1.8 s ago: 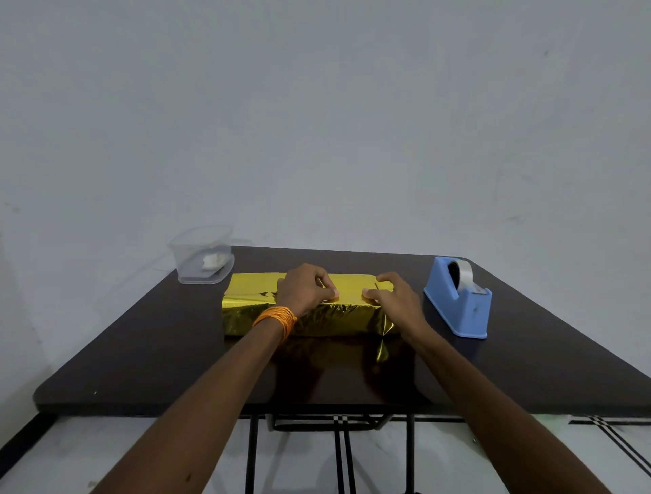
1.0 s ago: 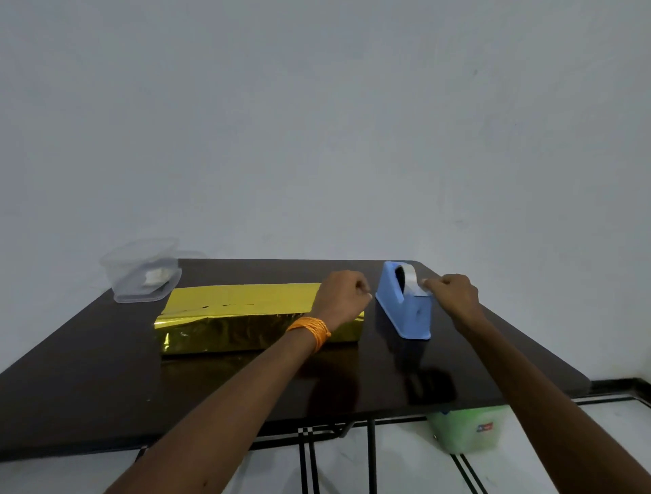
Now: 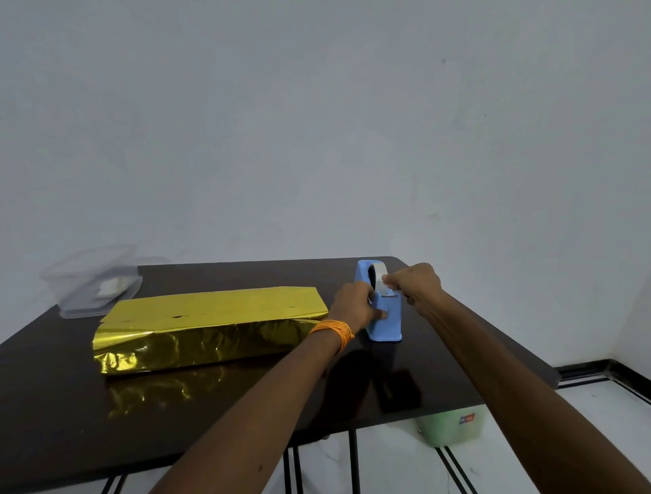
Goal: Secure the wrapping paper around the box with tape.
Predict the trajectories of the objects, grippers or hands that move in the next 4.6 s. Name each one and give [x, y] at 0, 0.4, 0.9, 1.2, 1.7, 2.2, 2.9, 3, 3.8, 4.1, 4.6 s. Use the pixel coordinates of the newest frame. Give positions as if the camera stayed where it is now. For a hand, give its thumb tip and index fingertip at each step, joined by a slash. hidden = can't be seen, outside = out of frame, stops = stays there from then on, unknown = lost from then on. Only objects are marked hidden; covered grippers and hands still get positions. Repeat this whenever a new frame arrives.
box wrapped in gold foil paper: [212, 329] [212, 329] [212, 329] [212, 329] [212, 329] [209, 332] [210, 331] [209, 331] [214, 333] [225, 332] [229, 327]
piece of clear tape: hidden hidden [393, 323] [382, 301] [236, 295] [184, 292] [178, 314] [179, 316] hidden hidden hidden
left hand: [389, 314]/[372, 299] [388, 314]/[373, 299] [388, 313]/[372, 300] [362, 300]/[363, 286] [177, 300]/[173, 296] [156, 303]/[154, 311] [169, 318]/[167, 315] [169, 319]/[168, 315] [168, 318]/[167, 315] [167, 315]/[167, 315] [175, 319]/[166, 313]
right hand: [385, 281]/[392, 286] [389, 299]/[393, 308] [398, 328]/[407, 334] [390, 308]/[386, 310] [236, 297]/[231, 267] [180, 291]/[181, 268] [174, 311]/[164, 286] [175, 311]/[164, 288] [196, 309]/[198, 292] [188, 317]/[193, 289] [193, 311]/[194, 287]

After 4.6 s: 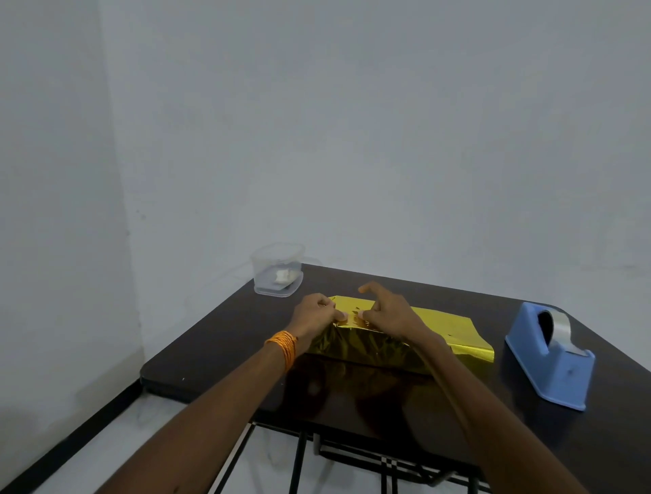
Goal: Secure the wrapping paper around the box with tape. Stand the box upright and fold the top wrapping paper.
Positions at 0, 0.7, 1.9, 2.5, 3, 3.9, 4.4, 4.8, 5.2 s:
box wrapped in gold foil paper: [400, 335] [397, 337] [377, 287] [405, 288] [406, 295] stops
left hand: [344, 314]/[337, 308] [341, 284]/[338, 276] [334, 249]/[346, 280] [381, 284]/[379, 271] [415, 309]/[379, 277] [405, 272]/[383, 242] [404, 247]/[367, 223] [463, 248]/[454, 257] [549, 357]/[537, 342]
right hand: [360, 312]/[361, 291] [383, 318]/[387, 319] [413, 320]/[419, 289] [452, 267]/[432, 276] [404, 262]/[426, 247] [425, 284]/[443, 240] [433, 276]/[449, 237] [506, 278]/[509, 262] [600, 339]/[615, 353]

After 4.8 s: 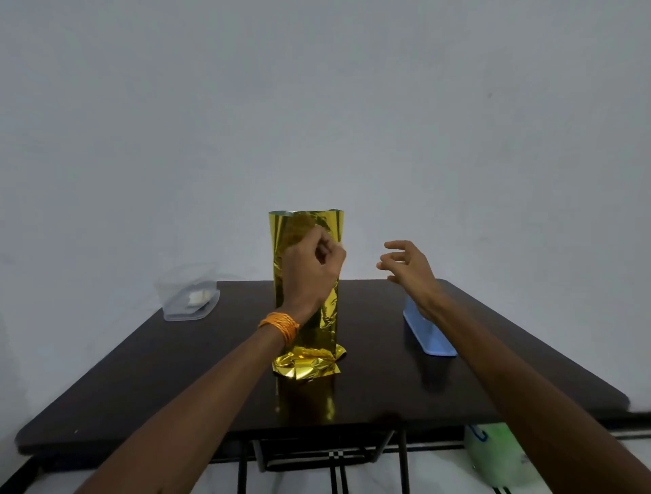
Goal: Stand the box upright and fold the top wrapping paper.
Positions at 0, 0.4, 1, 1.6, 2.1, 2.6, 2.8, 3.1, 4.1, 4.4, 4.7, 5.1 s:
left hand: [338, 242]/[332, 251] [422, 318]/[414, 308] [442, 326]/[429, 322] [443, 328]/[429, 321] [442, 327]/[427, 316] [387, 284]/[391, 267] [370, 237]/[376, 223] [285, 174]/[285, 163] [292, 220]/[302, 208] [300, 214]/[301, 207] [307, 205]/[308, 196] [290, 217]/[295, 206]
right hand: [381, 262]/[382, 249] [453, 296]/[462, 304] [436, 308]/[444, 311] [439, 308]/[443, 313] [445, 340]/[451, 342] [436, 272]/[424, 283] [413, 251]/[398, 261] [378, 220]/[367, 223] [351, 207]/[357, 197] [357, 215]/[362, 206] [356, 217]/[361, 209] [343, 221]/[348, 210]

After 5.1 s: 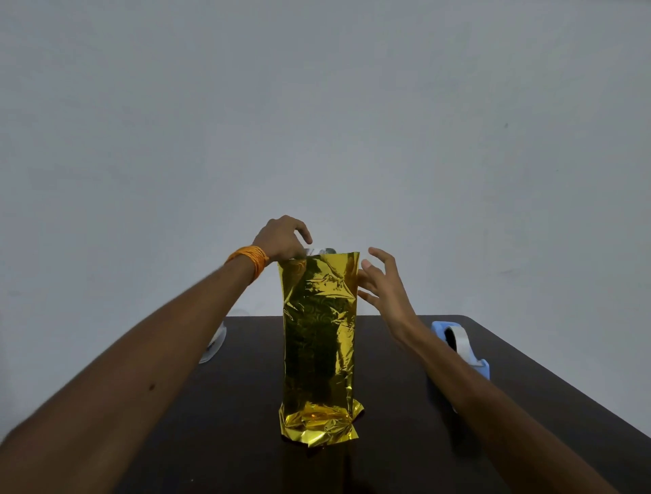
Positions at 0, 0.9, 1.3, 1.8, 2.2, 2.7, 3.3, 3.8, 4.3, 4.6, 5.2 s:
box wrapped in gold foil paper: [319, 346] [317, 356] stops
piece of clear tape: hidden [351, 254] [348, 260] [338, 258] stops
left hand: [303, 256]/[309, 245] [303, 275]/[313, 272] [315, 260]/[319, 270] [321, 282]/[321, 280] [302, 285]/[322, 288] [321, 259]/[312, 275] [307, 236]/[313, 260] [314, 289]/[324, 290] [316, 285]/[321, 291] [323, 292]/[319, 291] [318, 299]/[316, 288]
right hand: [362, 263]/[366, 250] [348, 260]/[344, 246] [331, 288]/[342, 256] [323, 297]/[334, 254] [321, 292]/[332, 251] [334, 267]/[335, 250] [332, 292]/[332, 255] [329, 292]/[332, 255] [323, 293]/[327, 251] [320, 298]/[326, 253] [327, 290]/[333, 252]

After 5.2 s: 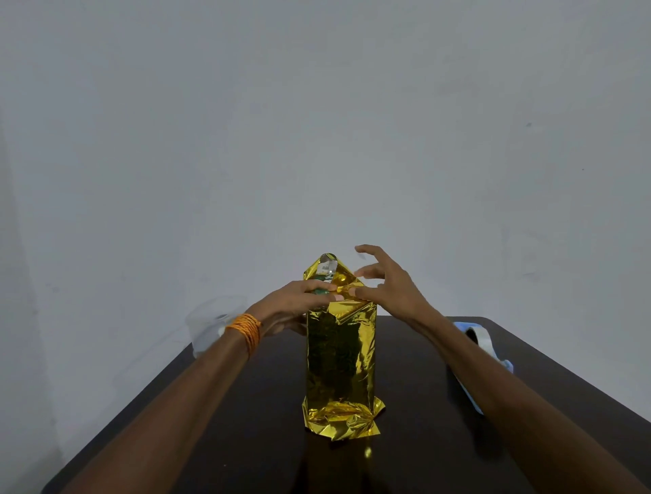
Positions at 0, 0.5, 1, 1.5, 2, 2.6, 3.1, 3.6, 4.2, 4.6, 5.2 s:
piece of clear tape: [361, 256] [347, 269] [328, 282] [326, 288] [327, 290] hidden hidden hidden hidden hidden hidden
left hand: [342, 297]/[338, 287] [341, 296]/[337, 286] [341, 299]/[335, 288] [340, 298]/[335, 292] [341, 299]/[333, 286] [340, 296]/[333, 288] [341, 296]/[336, 287] [342, 297]/[334, 282] [340, 297]/[330, 288] [340, 298]/[330, 284] [338, 248]/[327, 278]
right hand: [350, 288]/[355, 252] [350, 271]/[344, 264] [329, 281]/[312, 243] [328, 287]/[307, 251] [325, 290]/[308, 249] [324, 287]/[331, 244] [334, 288]/[344, 263] [338, 291]/[347, 276] [336, 287]/[348, 275] [340, 277]/[352, 280] [396, 277]/[409, 271]

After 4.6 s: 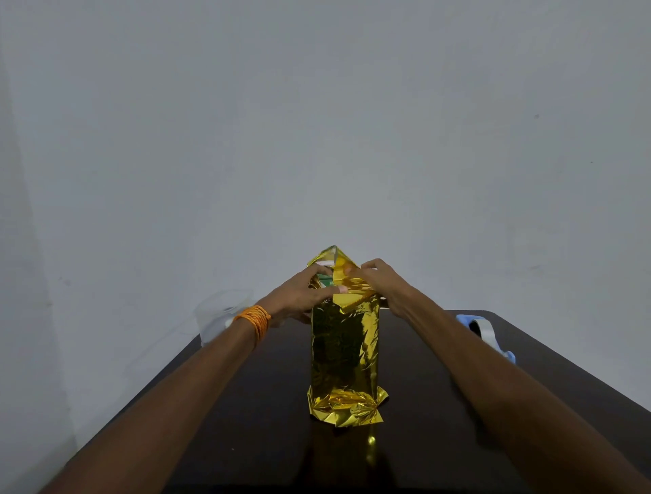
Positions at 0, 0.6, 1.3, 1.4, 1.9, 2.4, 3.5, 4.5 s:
piece of clear tape: hidden hidden hidden hidden hidden hidden [510, 323] [360, 257]
left hand: [344, 289]/[335, 276] [342, 239]/[331, 269] [468, 330]/[466, 329] [478, 353]/[469, 352] [500, 378]/[477, 364] [502, 377]/[479, 363] [458, 330]/[463, 317] [324, 260]/[331, 259]
right hand: [344, 269]/[356, 272] [399, 269]/[413, 264] [510, 334]/[516, 346] [504, 339]/[509, 353] [487, 347]/[497, 352] [499, 346]/[509, 354] [511, 324]/[509, 323] [368, 259]/[357, 250]

